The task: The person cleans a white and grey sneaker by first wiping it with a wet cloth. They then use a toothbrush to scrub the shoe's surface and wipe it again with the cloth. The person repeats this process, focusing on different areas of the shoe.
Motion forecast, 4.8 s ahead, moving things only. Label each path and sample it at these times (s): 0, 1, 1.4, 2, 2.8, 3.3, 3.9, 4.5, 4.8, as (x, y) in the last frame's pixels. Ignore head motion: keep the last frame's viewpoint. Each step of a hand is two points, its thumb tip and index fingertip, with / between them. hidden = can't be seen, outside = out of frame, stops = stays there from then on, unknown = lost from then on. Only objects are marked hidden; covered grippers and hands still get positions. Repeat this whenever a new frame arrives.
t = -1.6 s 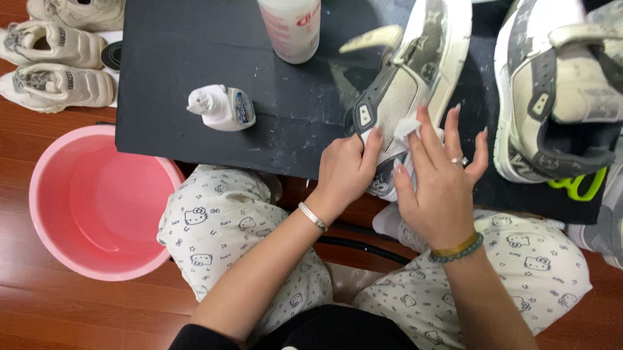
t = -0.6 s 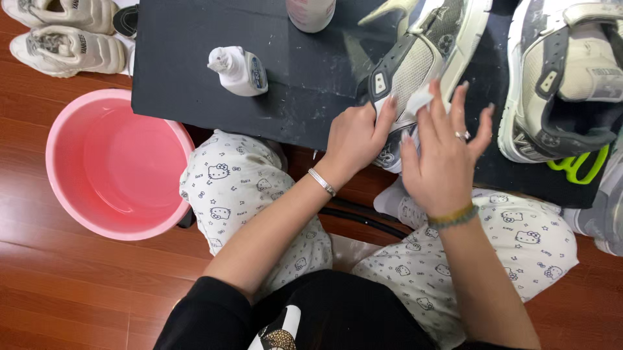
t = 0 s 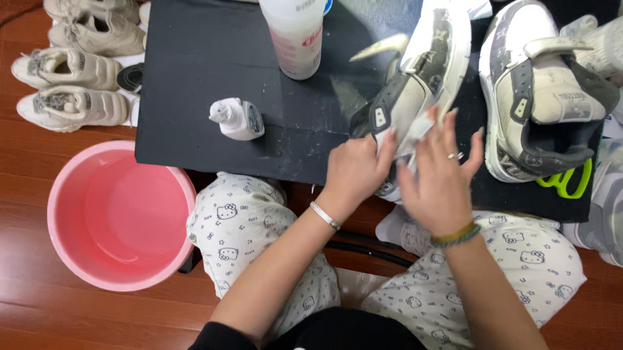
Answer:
white and grey sneaker: (417, 89) (413, 97) (418, 96) (423, 97) (410, 100) (406, 104) (419, 93) (414, 98) (402, 98)
white wet cloth: (419, 131) (430, 110) (423, 132) (465, 158) (450, 177) (448, 82) (440, 161) (437, 168) (439, 146)
left hand: (395, 133)/(382, 147) (394, 135)/(381, 149) (394, 136)/(378, 154) (389, 121)/(372, 138) (381, 118)/(370, 142) (382, 122)/(372, 136) (389, 121)/(374, 139) (386, 127)/(373, 141) (378, 128)/(368, 142)
right hand: (405, 161)/(417, 134) (408, 143)/(419, 110) (408, 167)/(421, 136) (481, 195)/(491, 134) (473, 176)/(507, 132) (441, 117)/(459, 73) (416, 203)/(428, 165) (409, 217)/(425, 172) (411, 190)/(424, 145)

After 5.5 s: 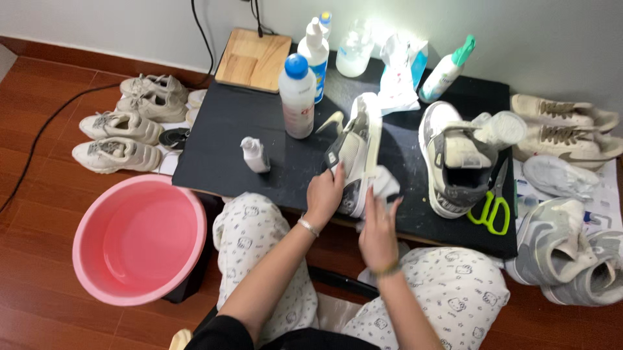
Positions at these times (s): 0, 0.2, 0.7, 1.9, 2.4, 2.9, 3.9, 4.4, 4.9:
white and grey sneaker: (355, 151) (355, 144) (355, 139) (356, 135) stops
white wet cloth: (384, 185) (381, 196) (379, 172) (366, 192) stops
right hand: (368, 221)/(373, 185) (365, 227)/(374, 196) (372, 196)/(382, 163) (372, 175)/(371, 163) (372, 168)/(371, 161) (374, 170)/(374, 165) (374, 168)/(376, 164) (372, 168)/(374, 166) (382, 168)/(378, 170)

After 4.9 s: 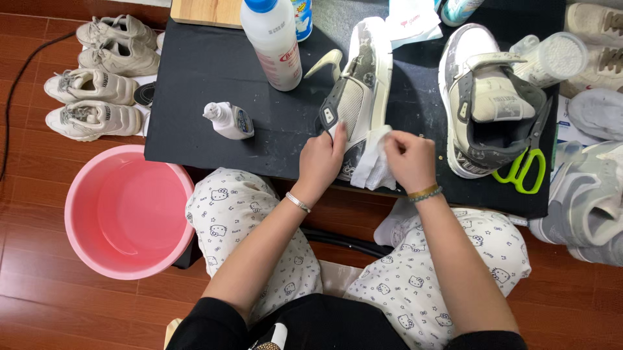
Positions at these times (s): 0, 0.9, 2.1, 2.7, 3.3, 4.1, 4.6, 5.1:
white and grey sneaker: (358, 95) (353, 99) (357, 94) (357, 102) (363, 99) (356, 98) (363, 104) (366, 106)
white wet cloth: (373, 162) (382, 167) (385, 156) (398, 174) (410, 118) stops
right hand: (394, 137)/(389, 140) (378, 179)/(371, 154) (385, 186)/(377, 145) (401, 170)/(403, 159) (564, 109)/(563, 103) (578, 115)/(582, 116) outside unknown

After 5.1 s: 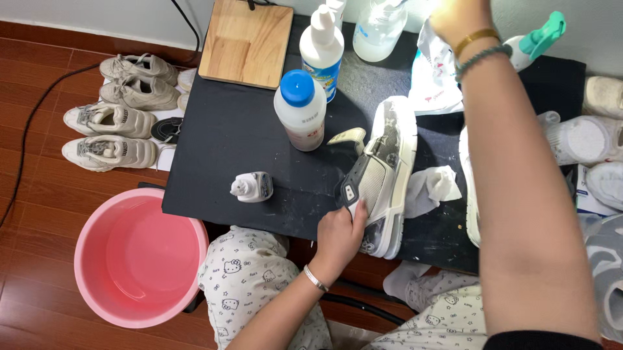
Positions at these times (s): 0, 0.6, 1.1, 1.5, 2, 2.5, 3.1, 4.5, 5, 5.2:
white and grey sneaker: (383, 175) (377, 173) (378, 173) (374, 171) (370, 170) (370, 170) (369, 174) (368, 174) (364, 173) (361, 168)
white and teal toothbrush: hidden hidden (475, 10) (506, 128) (431, 276) (399, 283) (381, 273) (384, 277) (378, 282) (372, 286)
left hand: (364, 203)/(357, 221) (361, 202)/(355, 219) (360, 199)/(354, 217) (353, 194)/(350, 212) (353, 198)/(348, 221) (359, 200)/(350, 221) (360, 202)/(355, 217) (355, 197)/(352, 220) (348, 193)/(349, 212) (346, 187)/(346, 208)

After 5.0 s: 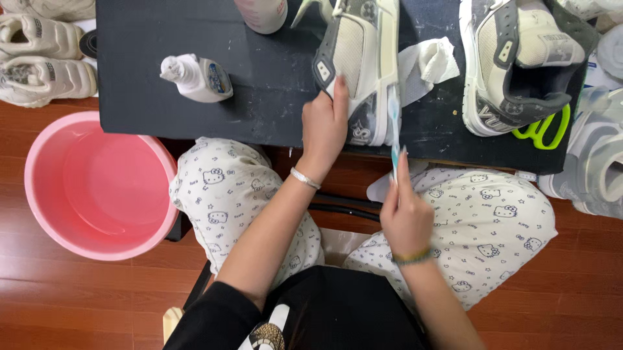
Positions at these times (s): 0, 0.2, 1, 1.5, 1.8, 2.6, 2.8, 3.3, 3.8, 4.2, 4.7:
white and grey sneaker: (360, 52) (356, 47) (355, 41) (352, 37) (352, 40) (347, 32) (351, 32) (353, 30) (350, 29) (350, 33) (353, 34)
white wet cloth: (428, 66) (428, 66) (428, 66) (428, 66) (428, 66) (428, 66) (428, 66) (432, 50) (363, 144) (424, 68) (429, 41)
white and teal toothbrush: (395, 144) (393, 137) (392, 166) (389, 164) (386, 138) (422, 141) (451, 118) (433, 85) stops
left hand: (343, 79)/(344, 108) (340, 72)/(340, 105) (337, 52)/(336, 98) (330, 45)/(334, 92) (332, 47)/(332, 93) (327, 39)/(330, 87) (328, 36)/(329, 85) (328, 33)/(328, 81) (320, 30)/(325, 76) (320, 33)/(327, 80) (332, 41)/(331, 87)
right hand: (393, 181)/(406, 151) (392, 169)/(405, 138) (392, 193)/(403, 165) (385, 185)/(400, 160) (385, 174)/(400, 143) (411, 176)/(427, 144) (438, 150)/(463, 119) (406, 98)/(417, 58) (382, 148)/(368, 139) (443, 76)/(443, 58) (481, 46)/(487, 24)

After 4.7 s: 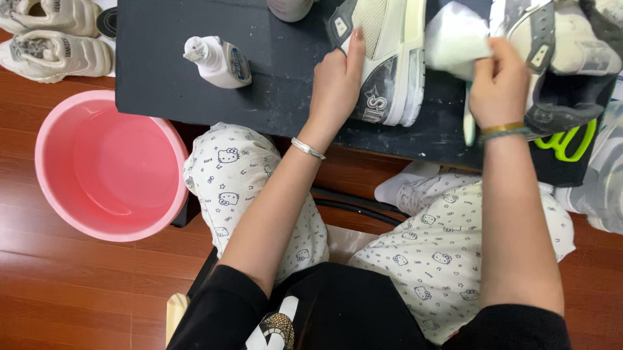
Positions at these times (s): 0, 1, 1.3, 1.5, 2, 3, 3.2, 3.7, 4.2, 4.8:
white and grey sneaker: (382, 29) (397, 32) (397, 29) (396, 31) (402, 34) (398, 34) (398, 33) (398, 35) stops
white wet cloth: (456, 41) (410, 90) (411, 89) (416, 68) (426, 165) (427, 88) (421, 126) (423, 113) (424, 119) (427, 98)
left hand: (360, 34)/(353, 82) (385, 52)/(369, 90) (386, 54)/(369, 93) (384, 56)/(368, 92) (385, 51)/(371, 93) (382, 55)/(369, 94) (383, 55)/(371, 95) (384, 54)/(371, 95) (386, 56)/(372, 96) (389, 58)/(375, 97)
right hand: (508, 49)/(515, 27) (413, 143)/(417, 119) (409, 132)/(415, 114) (421, 107)/(427, 82) (436, 192)/(440, 176) (424, 125)/(424, 104) (410, 151)/(410, 133) (430, 126)/(435, 102) (416, 140)/(419, 115) (418, 131)/(426, 92)

